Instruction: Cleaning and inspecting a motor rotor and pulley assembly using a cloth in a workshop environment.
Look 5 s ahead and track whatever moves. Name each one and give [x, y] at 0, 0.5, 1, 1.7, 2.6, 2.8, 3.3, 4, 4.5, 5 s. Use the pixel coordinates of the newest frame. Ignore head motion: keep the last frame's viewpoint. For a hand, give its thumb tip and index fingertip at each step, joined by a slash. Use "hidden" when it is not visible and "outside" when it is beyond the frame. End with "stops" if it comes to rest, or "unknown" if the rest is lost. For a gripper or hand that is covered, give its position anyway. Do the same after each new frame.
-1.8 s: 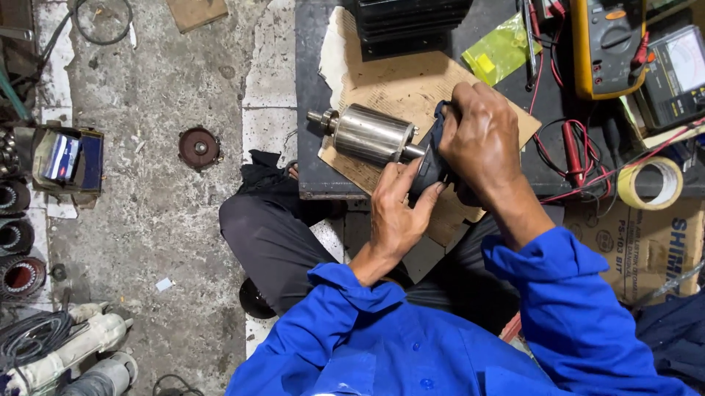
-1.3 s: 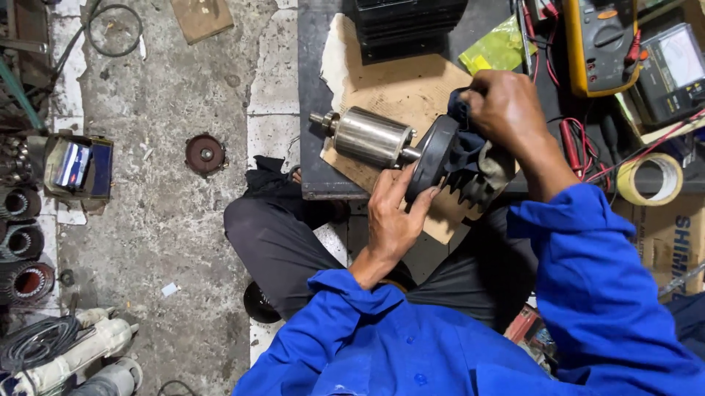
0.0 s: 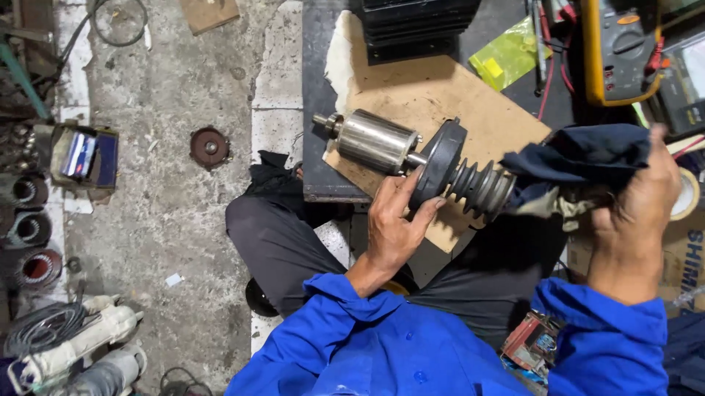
motor rotor and pulley assembly: [425, 162] [432, 167] [428, 162] [439, 156] [427, 176] [423, 181] [418, 183] [407, 179] [410, 170] [412, 173]
dark blue and beige cloth: [578, 165] [516, 187] [511, 194] [506, 210] [491, 204] [494, 207] [499, 183] [440, 153] [468, 163] [455, 158]
left hand: [441, 202]/[423, 169] [352, 166]/[337, 148] [346, 140]/[342, 132] [430, 154]/[407, 126] [443, 207]/[410, 201] [426, 215]/[398, 212] [418, 219]/[400, 198] [417, 215]/[402, 186] stops
right hand: [645, 132]/[618, 134] [523, 171]/[517, 153] [464, 223]/[501, 168] [455, 237]/[502, 181] [455, 236]/[483, 189] [456, 248]/[478, 205] [491, 185]/[503, 167] [434, 170]/[435, 161] [426, 207]/[422, 197] [441, 182]/[437, 174]

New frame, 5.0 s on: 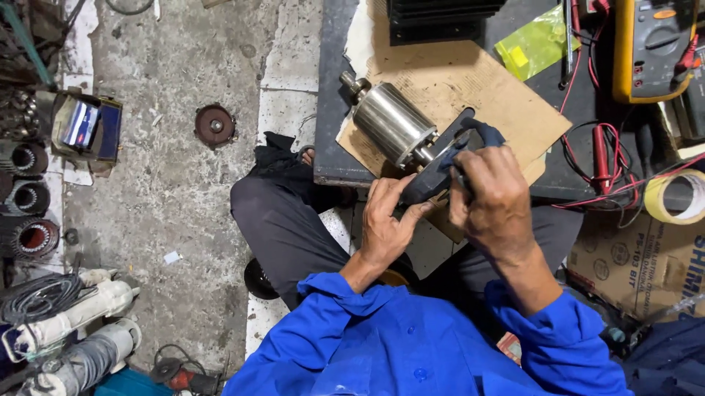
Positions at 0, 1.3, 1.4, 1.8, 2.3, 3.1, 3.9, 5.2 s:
dark blue and beige cloth: [474, 145] [595, 286] [542, 259] [432, 249] [430, 168] [487, 145] [498, 160] [464, 134]
left hand: [432, 206]/[417, 176] [491, 304]/[487, 240] [488, 305]/[491, 253] [434, 272]/[433, 248] [422, 211]/[402, 192] [419, 210]/[404, 187] [423, 210]/[406, 187] [433, 202]/[415, 173]
right hand: [457, 170]/[453, 162] [667, 268]/[643, 221] [623, 236]/[615, 206] [432, 290]/[428, 248] [408, 197]/[407, 188] [502, 142]/[519, 153] [511, 141]/[515, 143] [467, 126]/[473, 126]

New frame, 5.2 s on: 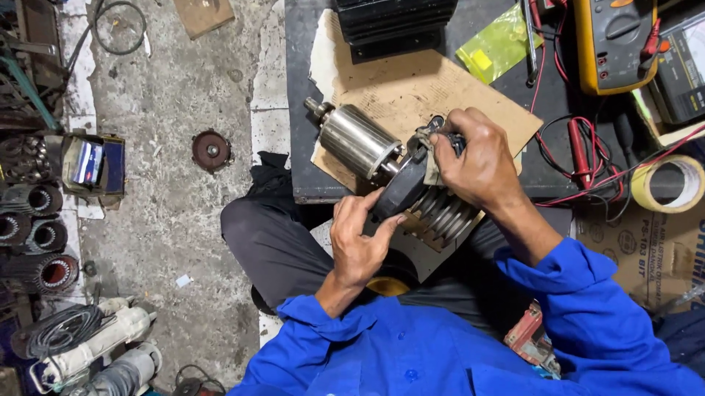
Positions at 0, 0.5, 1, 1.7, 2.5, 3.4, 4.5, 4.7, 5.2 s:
motor rotor and pulley assembly: [399, 175] [402, 172] [400, 177] [407, 172] [401, 174] [400, 172] [389, 187] [388, 186] [394, 189]
dark blue and beige cloth: [434, 146] [459, 140] [450, 152] [468, 153] [494, 102] [406, 92] [431, 179] [419, 172] [443, 171]
left hand: [405, 217]/[385, 190] [402, 219]/[383, 191] [400, 221]/[379, 193] [399, 218]/[379, 192] [393, 220]/[374, 196] stops
right hand: [436, 139]/[443, 138] [461, 132]/[459, 122] [447, 142]/[449, 143] [468, 148]/[466, 143] [505, 94]/[506, 79] [421, 105]/[418, 88] [425, 178]/[427, 169] [403, 194]/[399, 186] [440, 162]/[446, 153]

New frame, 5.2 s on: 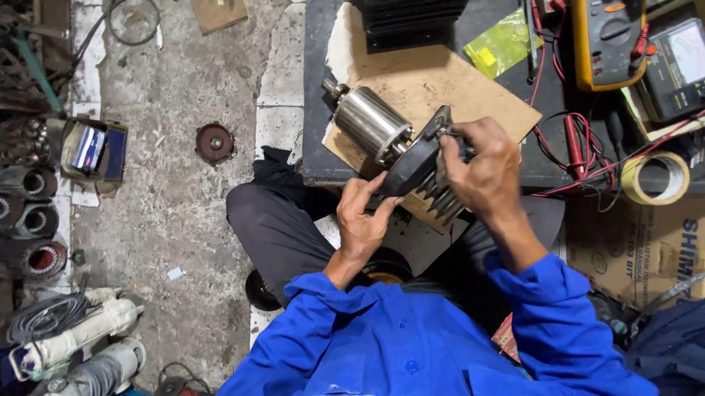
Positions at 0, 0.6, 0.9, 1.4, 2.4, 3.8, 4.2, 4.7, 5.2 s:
motor rotor and pulley assembly: [408, 157] [403, 152] [404, 157] [412, 158] [429, 125] [427, 142] [432, 151] [435, 145] [419, 151]
dark blue and beige cloth: [452, 148] [438, 143] [435, 167] [486, 155] [449, 132] [474, 152] [452, 173] [488, 162] [476, 180]
left hand: [400, 196]/[385, 169] [402, 198]/[388, 172] [403, 200]/[389, 175] [406, 200]/[390, 167] [438, 149]/[432, 120] [419, 138]/[433, 121] [419, 141]/[434, 122] [422, 142]/[436, 128] [426, 142]/[433, 125]
right hand: [449, 140]/[455, 132] [417, 173]/[412, 161] [433, 166]/[428, 158] [489, 156]/[487, 143] [456, 124]/[450, 119] [423, 174]/[426, 168] [416, 211]/[417, 203] [437, 191]/[439, 179] [446, 214]/[444, 188]

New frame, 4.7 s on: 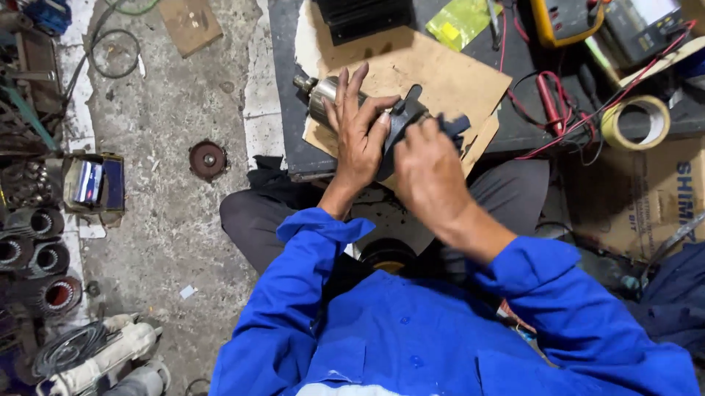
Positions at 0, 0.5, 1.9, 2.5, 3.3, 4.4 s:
motor rotor and pulley assembly: [399, 122] [385, 130] [379, 138] [379, 138] [380, 118] [380, 121]
dark blue and beige cloth: [451, 130] [437, 145] [438, 146] [518, 137] [419, 115] [415, 125]
left hand: [387, 122]/[399, 107] [390, 121]/[396, 105] [427, 148]/[425, 111] [356, 134]/[358, 110] [377, 153]/[368, 126] [380, 153]/[368, 128]
right hand: [408, 166]/[408, 154] [415, 183]/[409, 158] [456, 146]/[446, 118] [540, 146]/[545, 119] [421, 164]/[410, 131] [398, 160]/[393, 150]

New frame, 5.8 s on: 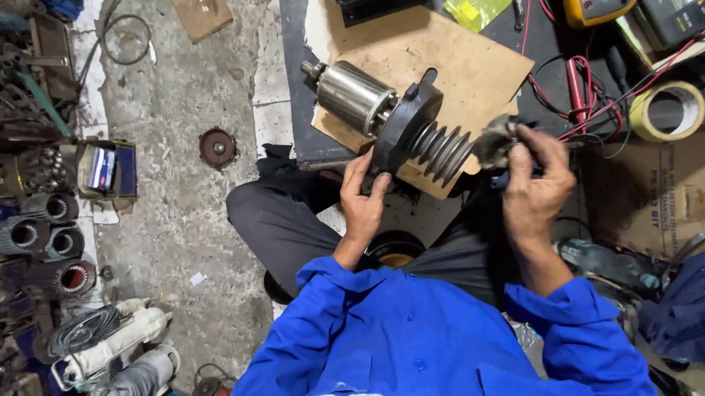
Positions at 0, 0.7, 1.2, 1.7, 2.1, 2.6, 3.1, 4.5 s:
motor rotor and pulley assembly: [397, 122] [400, 124] [405, 123] [408, 110] [399, 114] [393, 108] [400, 108] [402, 106]
dark blue and beige cloth: [501, 146] [472, 175] [454, 180] [536, 106] [441, 97] [426, 107] [423, 121] [379, 165]
left hand: [388, 172]/[375, 146] [383, 167]/[376, 148] [432, 74]/[422, 75] [430, 79]/[430, 70] [430, 74]/[431, 68] [434, 74]/[433, 64] [434, 75]/[432, 67] [439, 76]/[438, 70]
right hand: [511, 151]/[511, 131] [426, 197]/[479, 130] [434, 181]/[480, 135] [519, 116]/[541, 79] [423, 131]/[431, 106] [412, 148]/[410, 137] [414, 175]/[413, 168] [389, 193]/[384, 189]

